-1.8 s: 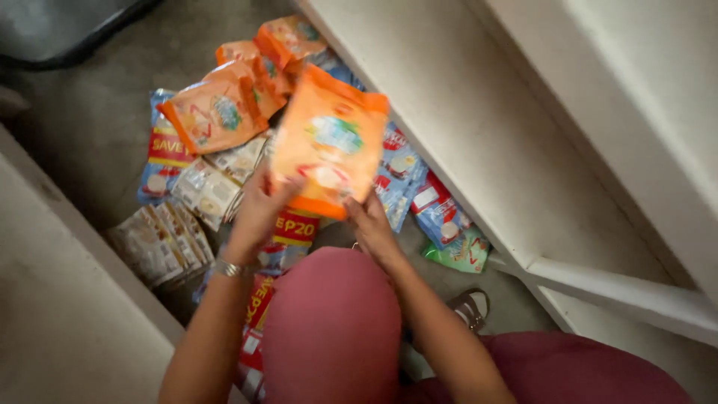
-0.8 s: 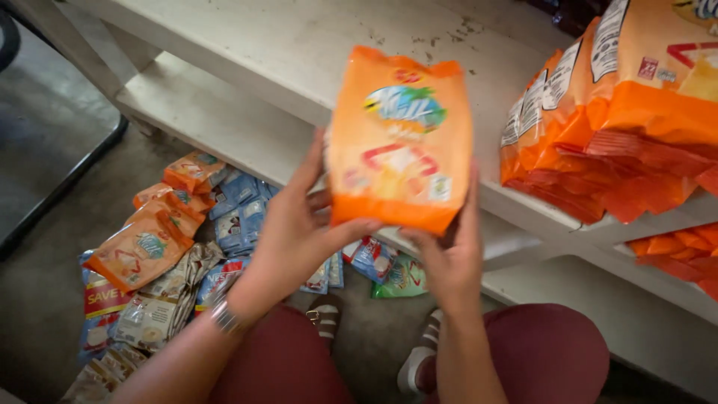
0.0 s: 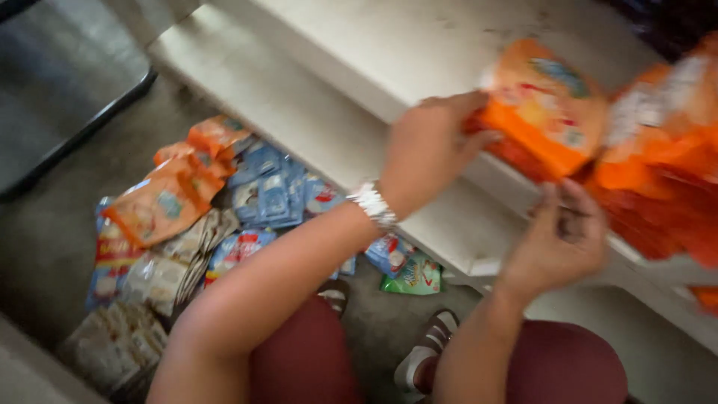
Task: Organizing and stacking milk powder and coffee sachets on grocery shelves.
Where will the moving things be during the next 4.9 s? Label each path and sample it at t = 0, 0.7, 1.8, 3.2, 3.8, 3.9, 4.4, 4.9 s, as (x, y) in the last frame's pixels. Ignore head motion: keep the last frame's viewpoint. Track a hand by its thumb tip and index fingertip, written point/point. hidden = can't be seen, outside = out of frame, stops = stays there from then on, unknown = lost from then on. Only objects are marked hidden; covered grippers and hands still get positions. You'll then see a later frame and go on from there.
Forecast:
orange Milk Melon pouch: (543, 110) hidden hidden (507, 166) stops
orange Milk Melon pouch: (157, 205) (157, 205) (155, 205) (424, 144) (548, 90) (550, 90) (539, 103) (539, 103)
left hand: (497, 137)/(488, 97) (221, 230)/(215, 222) (157, 221)/(137, 212) (392, 287)/(332, 143) (497, 140)/(480, 92) (501, 143)/(478, 96) (436, 146)/(441, 117) (199, 237)/(202, 228)
right hand: (555, 186)/(569, 184) (315, 240)/(312, 234) (282, 270)/(278, 267) (435, 268)/(526, 204) (586, 193)/(616, 176) (596, 190)/(625, 174) (564, 230)/(584, 212) (299, 258)/(295, 252)

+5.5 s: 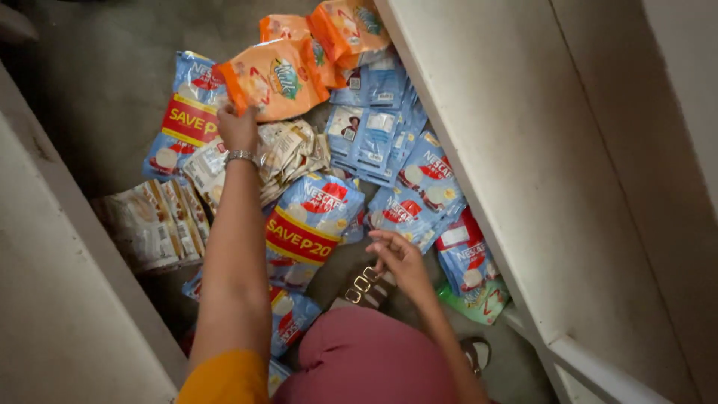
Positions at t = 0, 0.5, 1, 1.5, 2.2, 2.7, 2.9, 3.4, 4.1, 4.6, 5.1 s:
orange Milk Melon pouch: (273, 81) (293, 81) (376, 209) (382, 231) outside hidden hidden hidden hidden hidden hidden
orange Milk Melon pouch: (350, 29) (350, 29) (350, 29) (350, 29) (350, 29) (350, 29) (350, 29) (350, 29) (332, 20) (319, 13) (311, 67)
left hand: (249, 105)/(234, 106) (283, 105)/(281, 104) (364, 260)/(366, 240) (380, 222)/(364, 197) outside outside unknown
right hand: (378, 247)/(371, 235) (365, 248)/(358, 239) (382, 218)/(391, 203) (403, 220)/(417, 208) outside/(664, 333) outside unknown

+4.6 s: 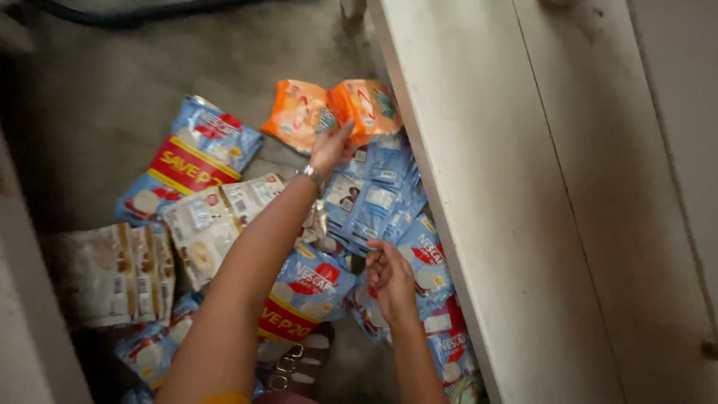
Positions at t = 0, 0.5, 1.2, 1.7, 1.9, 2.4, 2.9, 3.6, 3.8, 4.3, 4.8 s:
orange Milk Melon pouch: (366, 109) (357, 161) (396, 266) outside outside hidden hidden hidden hidden hidden hidden
left hand: (352, 126)/(353, 134) (342, 174)/(343, 175) (349, 302)/(348, 272) outside/(430, 356) outside outside unknown
right hand: (391, 247)/(372, 247) (397, 242)/(379, 233) (401, 288)/(410, 267) outside/(582, 381) outside unknown

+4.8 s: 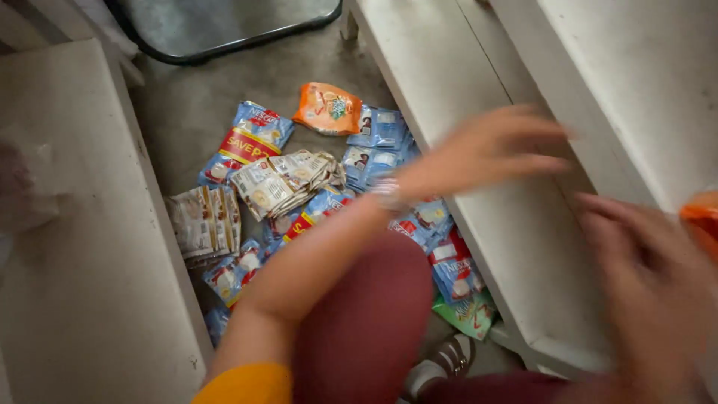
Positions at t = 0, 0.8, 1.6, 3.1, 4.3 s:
orange Milk Melon pouch: (329, 109) (331, 118) (336, 157) (650, 209) outside
left hand: (551, 168)/(570, 133) (309, 120)/(292, 118) (322, 163)/(316, 164) (591, 403)/(630, 245) outside
right hand: (600, 224)/(593, 212) (348, 269)/(347, 260) (349, 214)/(346, 208) outside outside

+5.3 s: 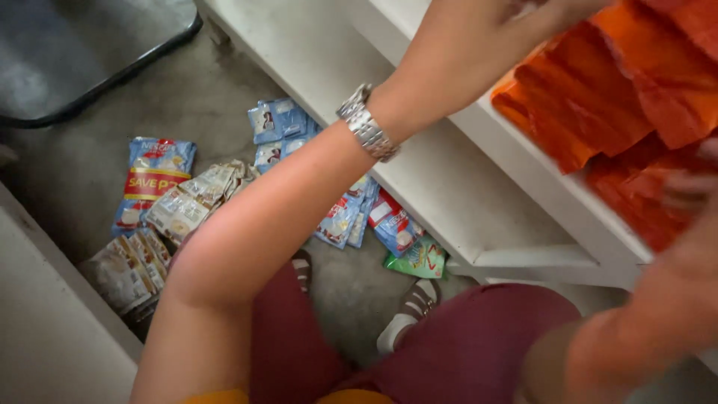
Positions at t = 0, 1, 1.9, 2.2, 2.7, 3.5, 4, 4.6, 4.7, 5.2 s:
orange Milk Melon pouch: (668, 56) outside hidden hidden hidden hidden hidden hidden hidden hidden
stack of orange Milk Melon pouches: hidden hidden (653, 37) (625, 28) (610, 25) outside outside outside outside outside
left hand: (572, 6)/outside (580, 6)/outside (524, 48)/(522, 16) (509, 66)/(496, 20) (478, 67)/outside outside outside outside outside outside
right hand: (707, 201)/(694, 164) (572, 151)/(635, 118) (634, 146)/(624, 109) (607, 145)/(599, 101) (614, 145)/(619, 96) outside outside outside outside outside

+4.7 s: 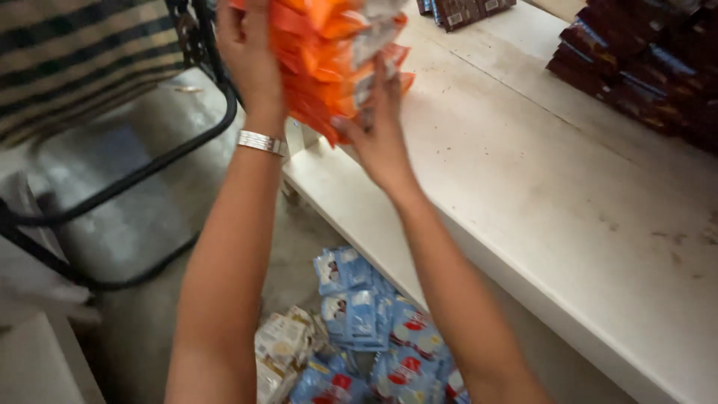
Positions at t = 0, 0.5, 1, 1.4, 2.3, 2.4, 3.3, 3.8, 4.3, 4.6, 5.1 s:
stack of orange Milk Melon pouches: (334, 62) (308, 28) (282, 13) (313, 37) (513, 193) stops
stack of orange Milk Melon pouches: hidden hidden hidden hidden hidden hidden outside outside outside (482, 186) (408, 122)
left hand: outside outside (221, 15)/outside (628, 304)/(620, 247) outside outside outside outside/(684, 272) (645, 292)/(610, 246) (433, 137)/(414, 118) (359, 101)/(340, 81)
right hand: (332, 121)/(379, 57) (302, 75)/(350, 14) (372, 208)/(396, 157) outside outside outside outside outside (709, 348)/outside (491, 183)/(521, 157) (396, 151)/(434, 122)

